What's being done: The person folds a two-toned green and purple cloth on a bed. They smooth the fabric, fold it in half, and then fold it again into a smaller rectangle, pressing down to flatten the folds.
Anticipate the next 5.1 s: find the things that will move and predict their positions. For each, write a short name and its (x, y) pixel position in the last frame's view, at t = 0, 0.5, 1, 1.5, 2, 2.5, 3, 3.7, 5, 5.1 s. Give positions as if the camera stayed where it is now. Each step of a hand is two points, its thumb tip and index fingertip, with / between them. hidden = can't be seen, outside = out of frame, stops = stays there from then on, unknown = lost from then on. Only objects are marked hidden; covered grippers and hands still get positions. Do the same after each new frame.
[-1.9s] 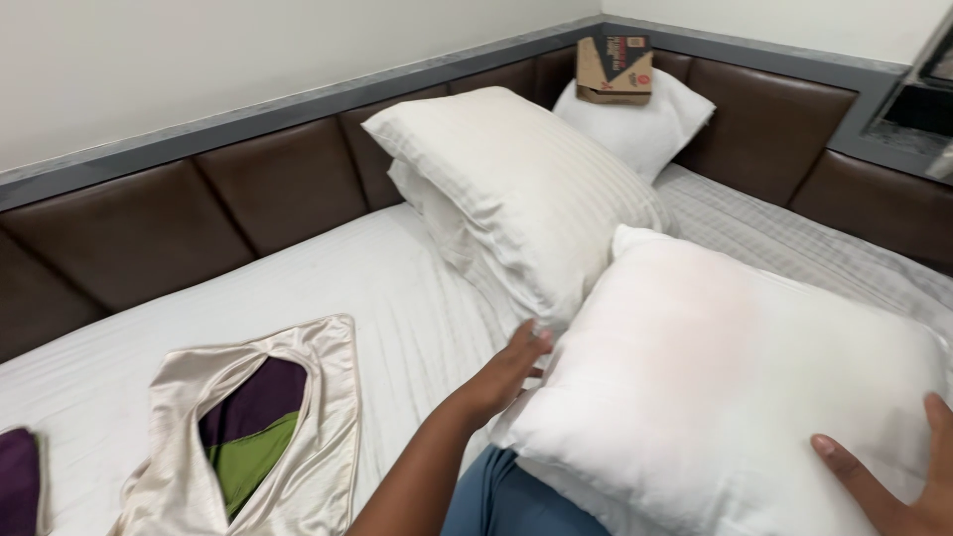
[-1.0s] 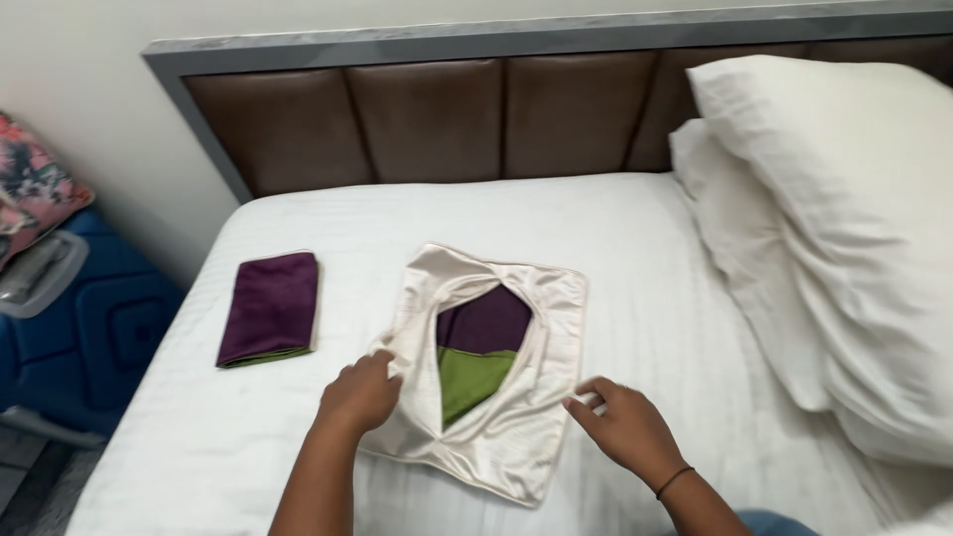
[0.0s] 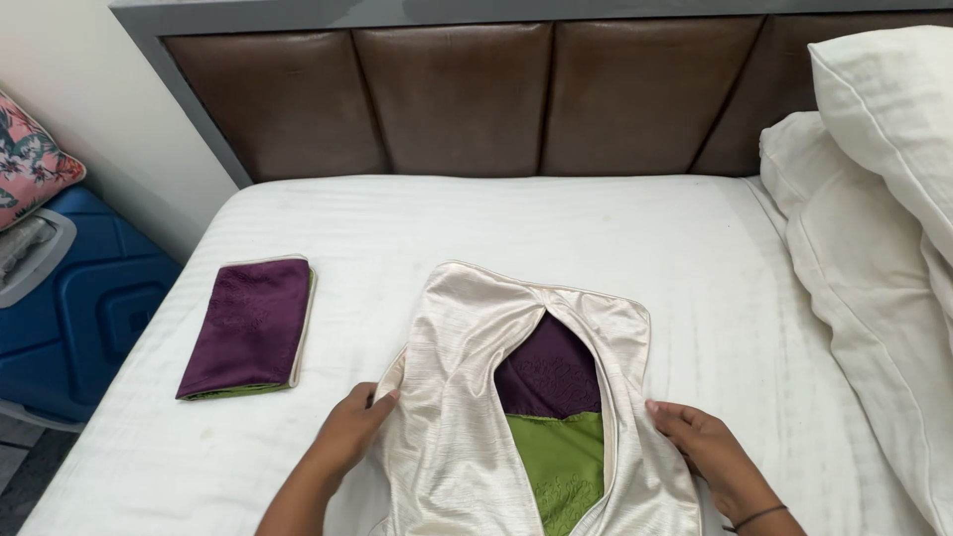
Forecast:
cream, purple and green cushion cover: (533, 421) (537, 414) (541, 429) (547, 433) (545, 422) (537, 426) (535, 418) (537, 415) (551, 437) (542, 440)
left hand: (401, 395)/(379, 403) (381, 372)/(363, 357) outside/(362, 518) (426, 427)/(429, 387) (437, 487)/(446, 384) outside/(538, 442) outside/(535, 442) (568, 519)/(546, 452) (608, 418)/(582, 405) (616, 396)/(582, 372)
right hand: (649, 410)/(653, 418) (695, 355)/(698, 350) (689, 528)/(701, 474) (543, 490)/(566, 440) (541, 503)/(583, 509) (551, 439)/(558, 413) (555, 432)/(565, 436) (493, 405)/(525, 356) outside outside

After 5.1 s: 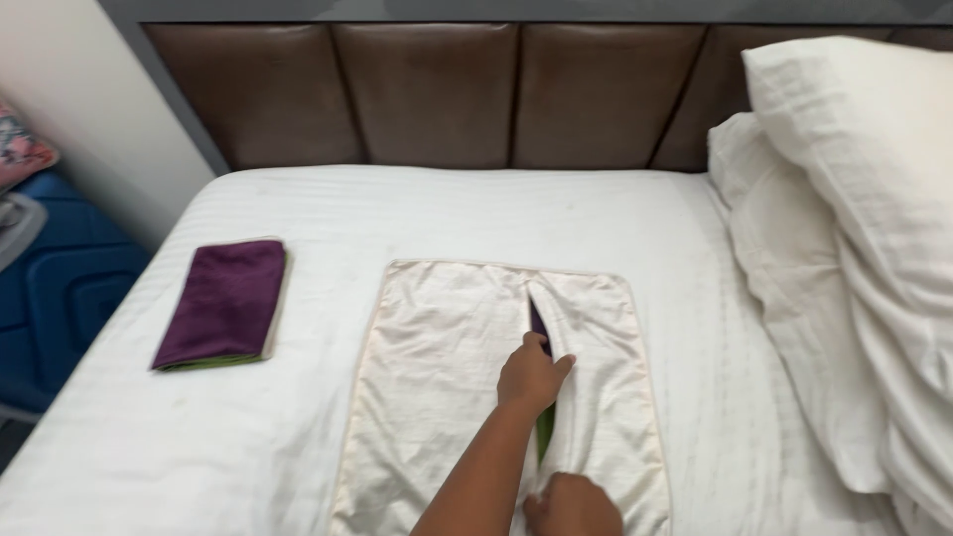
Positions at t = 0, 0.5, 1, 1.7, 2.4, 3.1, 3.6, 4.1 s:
cream, purple and green cushion cover: (503, 402) (501, 385) (492, 384) (501, 383) (501, 383) (501, 383) (504, 369) (509, 367)
left hand: (568, 358)/(540, 340) (536, 344)/(523, 295) (567, 335)/(544, 291) (613, 476)/(579, 415) (609, 467)/(611, 444) (610, 470)/(561, 414) (654, 470)/(639, 447) (609, 431)/(598, 400)
right hand: (531, 497)/(555, 504) (525, 507)/(539, 508) (598, 525)/(602, 525) (577, 384)/(580, 350) (559, 314)/(568, 283) (530, 306)/(540, 279) (598, 250)/(608, 256) (609, 268)/(621, 254)

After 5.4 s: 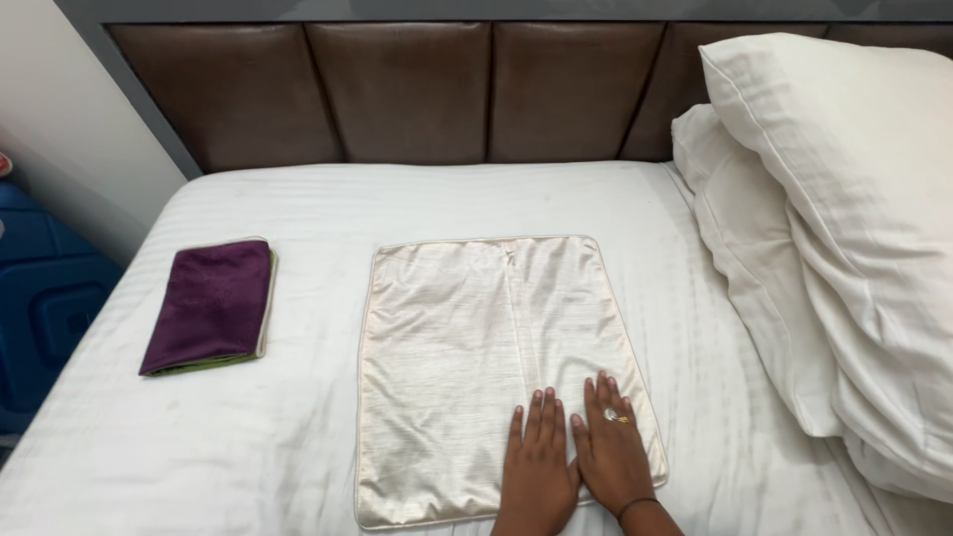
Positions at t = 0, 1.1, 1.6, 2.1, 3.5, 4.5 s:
left hand: (581, 456)/(556, 404) (610, 480)/(575, 416) (580, 391)/(544, 347) (555, 303)/(527, 272) (565, 342)/(549, 303) (567, 464)/(536, 408)
right hand: (577, 418)/(591, 379) (643, 468)/(672, 453) (584, 393)/(602, 352) (573, 319)/(583, 289) (584, 333)/(578, 304) (555, 417)/(566, 371)

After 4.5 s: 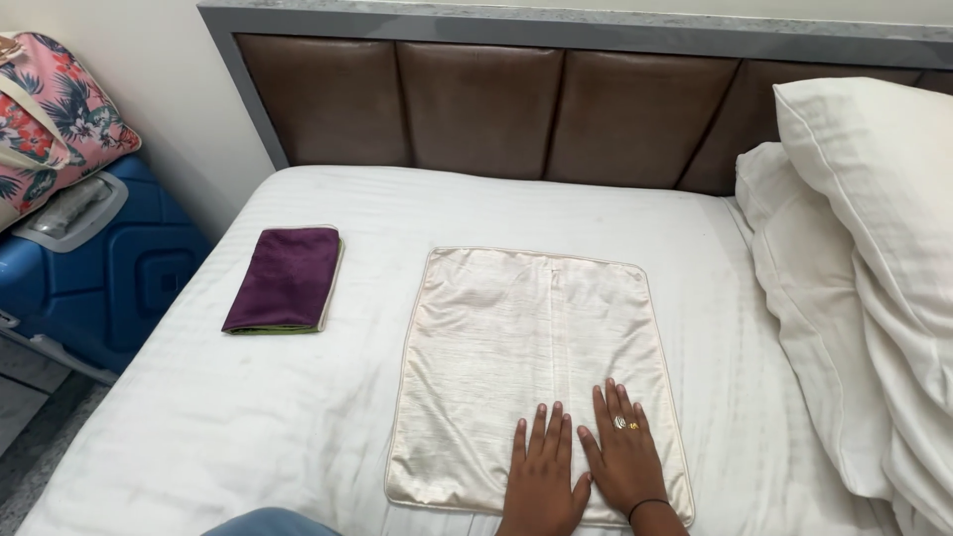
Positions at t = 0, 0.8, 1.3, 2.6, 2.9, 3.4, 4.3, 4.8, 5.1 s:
left hand: (590, 475)/(565, 416) (408, 498)/(411, 378) (418, 443)/(419, 342) (469, 265)/(469, 242) (471, 273)/(451, 242) (478, 323)/(464, 288) (450, 389)/(424, 356) (476, 426)/(441, 391) (381, 293)/(419, 331)
right hand: (583, 429)/(599, 385) (488, 450)/(509, 397) (474, 386)/(502, 346) (474, 274)/(484, 247) (471, 284)/(505, 254) (479, 331)/(493, 303) (498, 420)/(520, 382) (547, 421)/(540, 398) outside/(921, 368)

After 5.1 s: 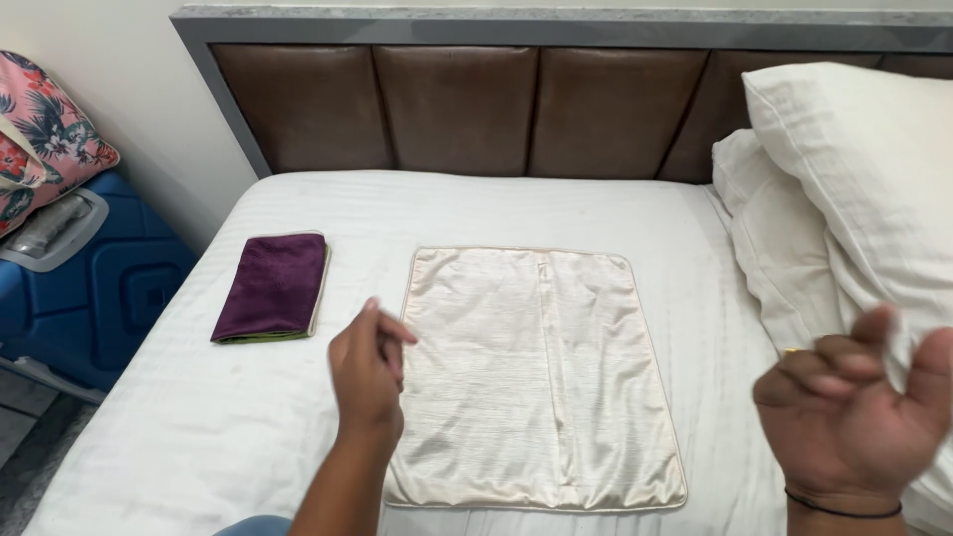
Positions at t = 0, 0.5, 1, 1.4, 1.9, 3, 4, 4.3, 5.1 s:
left hand: (368, 304)/(408, 339) (529, 470)/(502, 408) (444, 403)/(414, 376) (455, 400)/(427, 361) (461, 401)/(441, 363) (440, 291)/(436, 267) (448, 281)/(433, 254) (445, 331)/(427, 303) (466, 427)/(433, 393)
right hand: (937, 349)/(884, 343) (522, 425)/(545, 379) (477, 431)/(502, 385) (485, 418)/(514, 379) (476, 412)/(489, 367) (449, 317)/(460, 287) (484, 281)/(504, 256) (477, 332)/(489, 298) (500, 415)/(520, 376)

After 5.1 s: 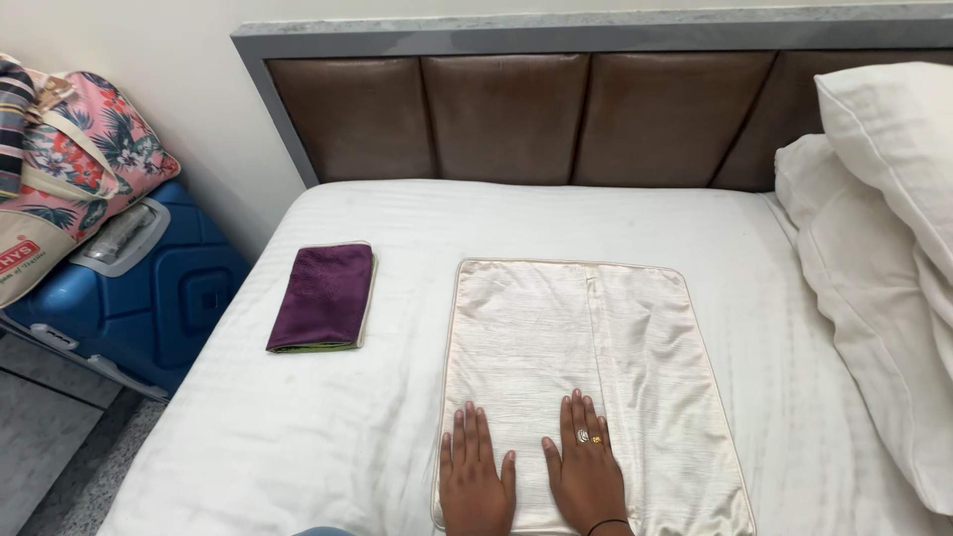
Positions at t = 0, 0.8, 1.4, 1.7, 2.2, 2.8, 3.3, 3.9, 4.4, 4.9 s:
cream, purple and green cushion cover: (584, 390) (584, 390) (584, 390) (584, 390) (584, 390) (584, 390) (569, 385) (580, 392) (529, 380) (513, 363)
left hand: (510, 449)/(476, 410) (513, 446)/(485, 403) (620, 437)/(617, 389) (649, 362)/(636, 326) (654, 311)/(640, 274) (697, 379)/(666, 348) (726, 511)/(707, 508) (720, 507)/(704, 511) (555, 485)/(546, 459) (430, 470)/(431, 464)
right hand: (545, 438)/(568, 397) (581, 452)/(578, 412) (652, 415)/(673, 376) (652, 410)/(675, 374) (647, 418)/(689, 372) (730, 384)/(734, 378) (704, 393)/(722, 392) (693, 364)/(701, 341) (560, 313)/(576, 267) (449, 328)/(461, 287)

